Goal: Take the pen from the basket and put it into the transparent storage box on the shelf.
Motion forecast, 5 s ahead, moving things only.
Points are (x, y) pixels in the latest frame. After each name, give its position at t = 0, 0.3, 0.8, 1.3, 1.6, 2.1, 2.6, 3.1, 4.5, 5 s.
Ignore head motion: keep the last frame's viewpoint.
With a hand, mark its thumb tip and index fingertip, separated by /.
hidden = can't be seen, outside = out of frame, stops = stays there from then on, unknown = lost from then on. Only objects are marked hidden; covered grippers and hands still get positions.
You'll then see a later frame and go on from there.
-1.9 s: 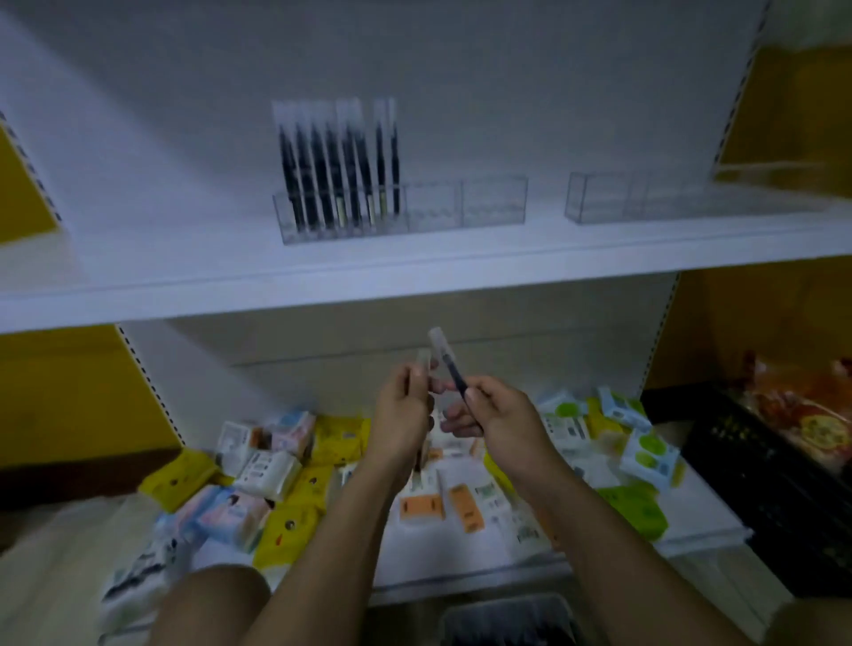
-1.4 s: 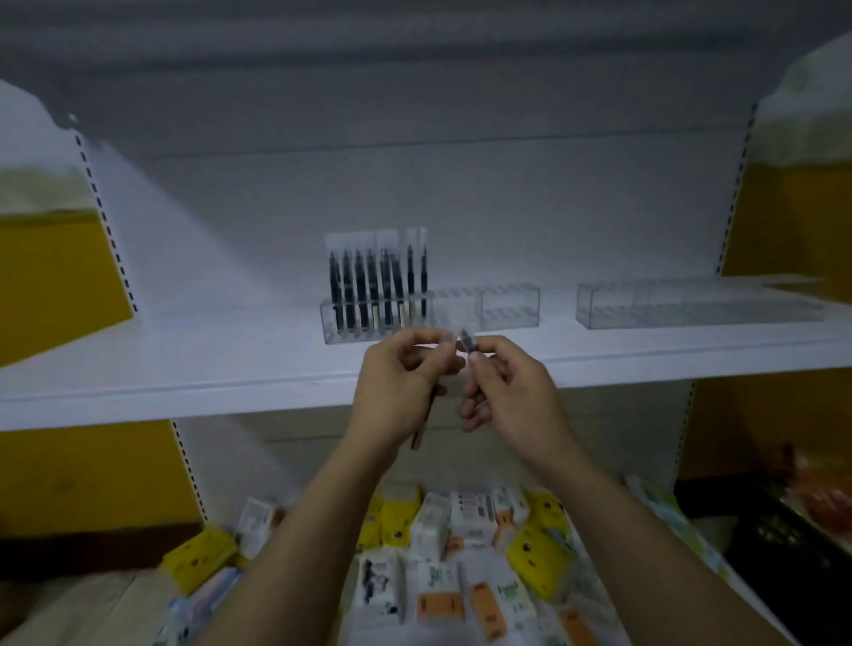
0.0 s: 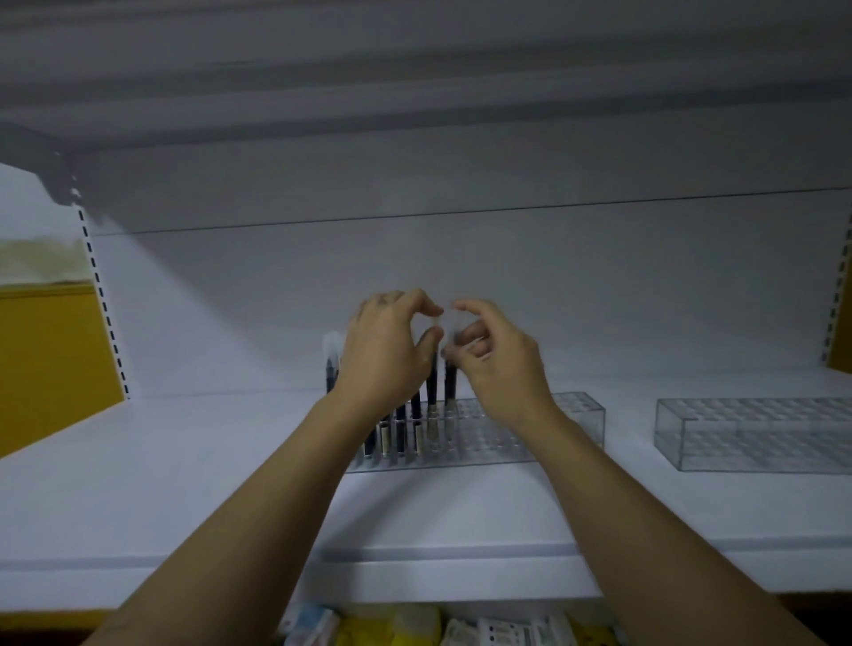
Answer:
black pen with clear cap: (433, 373) (430, 381) (431, 392) (431, 417) (431, 438) hidden hidden hidden hidden hidden
black pen with clear cap: (451, 369) (443, 385) (446, 389) (448, 412) (449, 429) hidden hidden hidden hidden hidden
left hand: (440, 322)/(436, 307) (427, 324)/(427, 304) (433, 338)/(430, 316) (470, 459)/(466, 398) outside/(533, 613) outside outside outside outside outside
right hand: (445, 341)/(451, 298) (455, 377)/(433, 312) (461, 391)/(442, 313) (481, 475)/(488, 382) outside/(570, 562) outside outside outside outside outside

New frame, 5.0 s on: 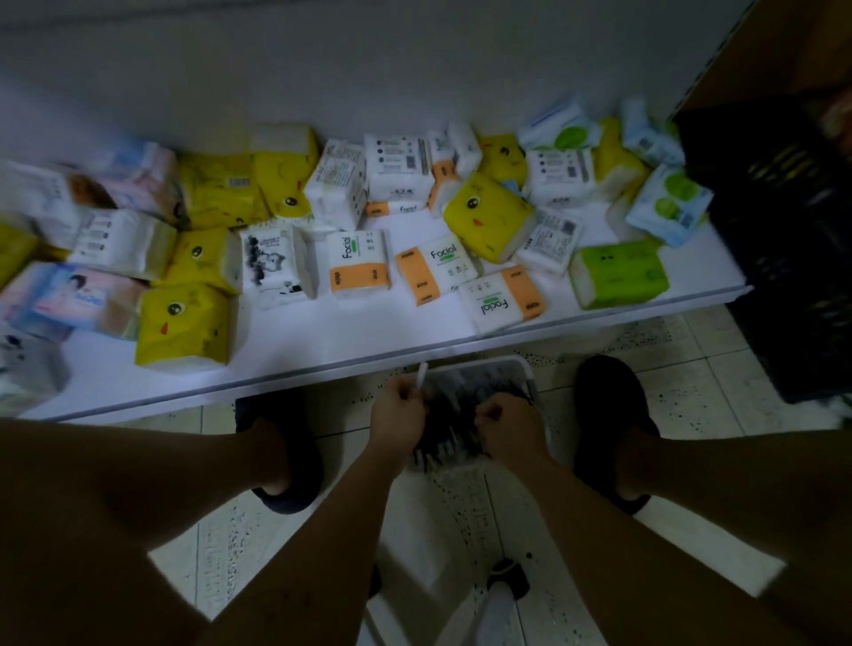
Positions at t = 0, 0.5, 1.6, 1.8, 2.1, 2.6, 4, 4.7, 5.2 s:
black pen with clear cap: (417, 390) (439, 381) hidden hidden hidden hidden hidden hidden hidden
black pen with clear cap: (487, 414) (497, 351) hidden hidden hidden hidden hidden hidden hidden
left hand: (417, 390)/(428, 387) (438, 327)/(444, 343) unknown
right hand: (480, 418)/(475, 412) (489, 375)/(480, 400) unknown

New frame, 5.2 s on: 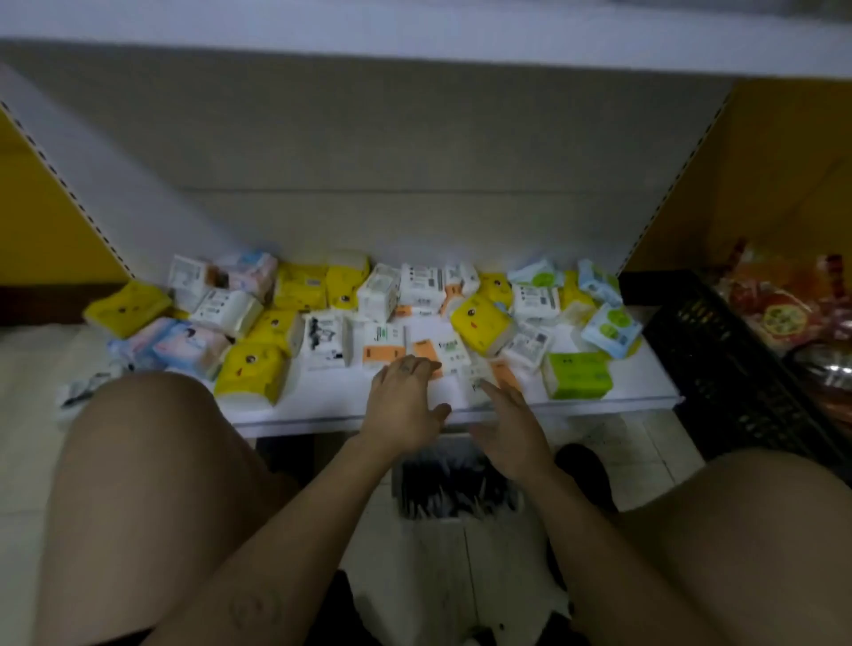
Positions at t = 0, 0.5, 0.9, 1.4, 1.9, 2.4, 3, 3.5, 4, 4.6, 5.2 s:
black pen with clear cap: hidden hidden hidden hidden hidden hidden (443, 405) (432, 287) outside outside outside
black pen with clear cap: hidden hidden hidden hidden hidden (478, 483) (474, 406) (470, 293) outside outside outside
left hand: (451, 399)/(437, 355) (451, 470)/(444, 449) (449, 501)/(438, 496) (451, 530)/(445, 492) (436, 499)/(433, 492) (447, 496)/(438, 490) (432, 414)/(443, 427) (431, 286)/(436, 293) outside outside outside
right hand: (469, 422)/(481, 380) (482, 483)/(480, 475) (483, 499)/(482, 503) (475, 513)/(479, 523) (483, 469)/(492, 471) (490, 471)/(481, 471) (480, 411)/(465, 422) (471, 316)/(462, 299) (446, 4)/(413, 20) outside outside

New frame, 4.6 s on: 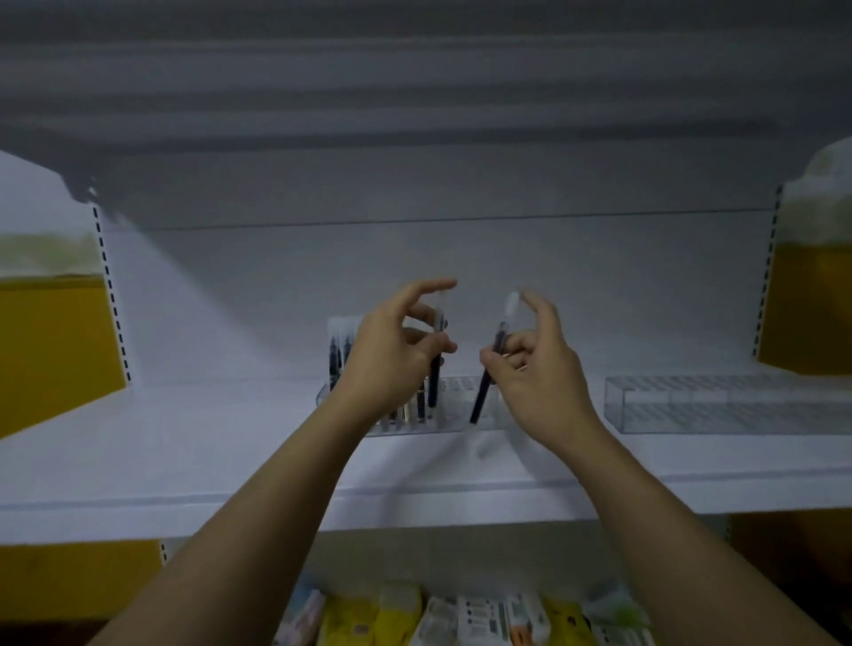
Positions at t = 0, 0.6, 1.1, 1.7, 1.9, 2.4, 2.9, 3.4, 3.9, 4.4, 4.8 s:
black pen with clear cap: (437, 353) (447, 326) (446, 349) (445, 363) stops
black pen with clear cap: (494, 357) (479, 321) (458, 349) (459, 362) stops
left hand: (448, 332)/(453, 274) (455, 301)/(452, 259) (454, 315)/(449, 288) (452, 325)/(448, 282) (451, 370)/(448, 318) (525, 602)/(511, 547) outside outside outside outside outside
right hand: (482, 347)/(509, 292) (484, 300)/(498, 264) (457, 340)/(455, 290) (467, 356)/(482, 291) (476, 382)/(488, 321) (547, 587)/(550, 507) outside outside outside outside outside

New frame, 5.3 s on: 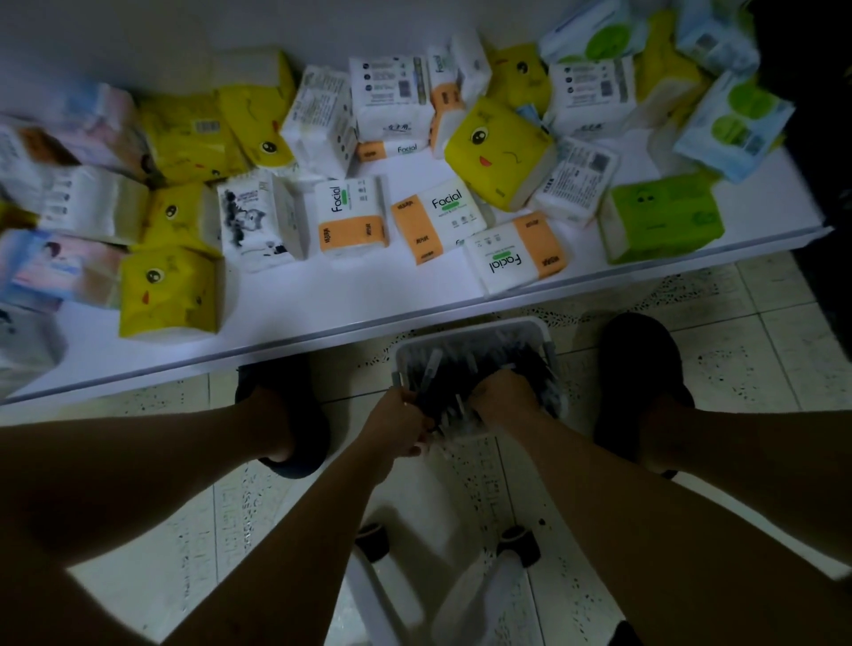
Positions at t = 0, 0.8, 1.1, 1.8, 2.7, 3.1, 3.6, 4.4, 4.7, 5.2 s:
black pen with clear cap: (425, 381) (422, 390) (397, 393) (405, 344) hidden hidden hidden hidden hidden hidden
left hand: (421, 415)/(426, 401) (414, 417)/(421, 402) (404, 391)/(410, 391) (404, 334)/(415, 349) unknown
right hand: (475, 396)/(487, 412) (450, 425)/(447, 422) (441, 424)/(442, 421) (449, 364)/(454, 325) unknown

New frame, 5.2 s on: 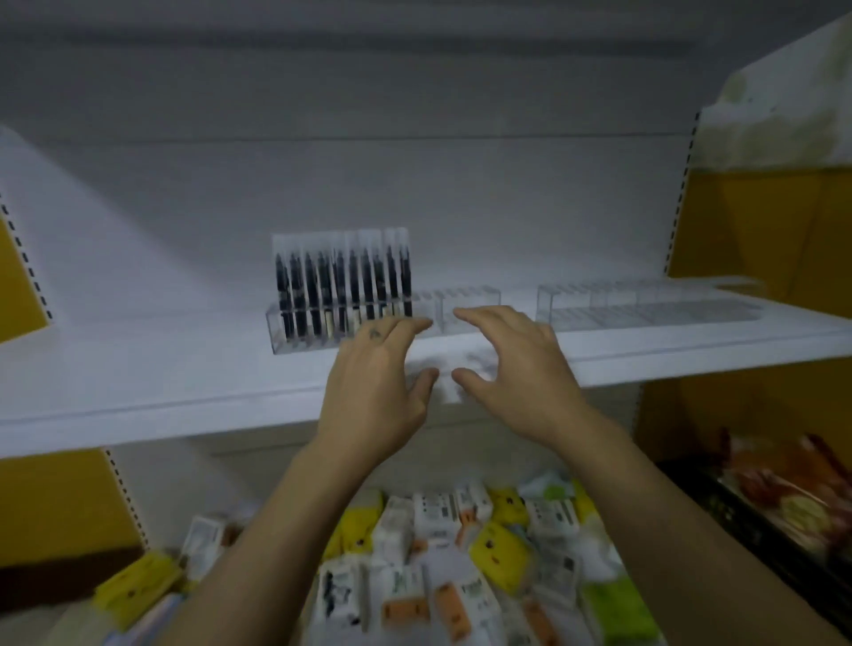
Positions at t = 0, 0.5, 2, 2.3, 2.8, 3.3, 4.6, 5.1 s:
black pen with clear cap: hidden hidden hidden hidden outside outside (453, 434) (424, 296)
black pen with clear cap: hidden hidden hidden hidden hidden outside (492, 436) (465, 300)
left hand: (434, 367)/(427, 318) (486, 596)/(474, 540) outside outside outside outside (443, 433)/(461, 432) (423, 279)/(434, 278)
right hand: (452, 365)/(455, 303) (499, 599)/(500, 537) outside outside outside outside (494, 454)/(474, 464) (469, 309)/(447, 319)

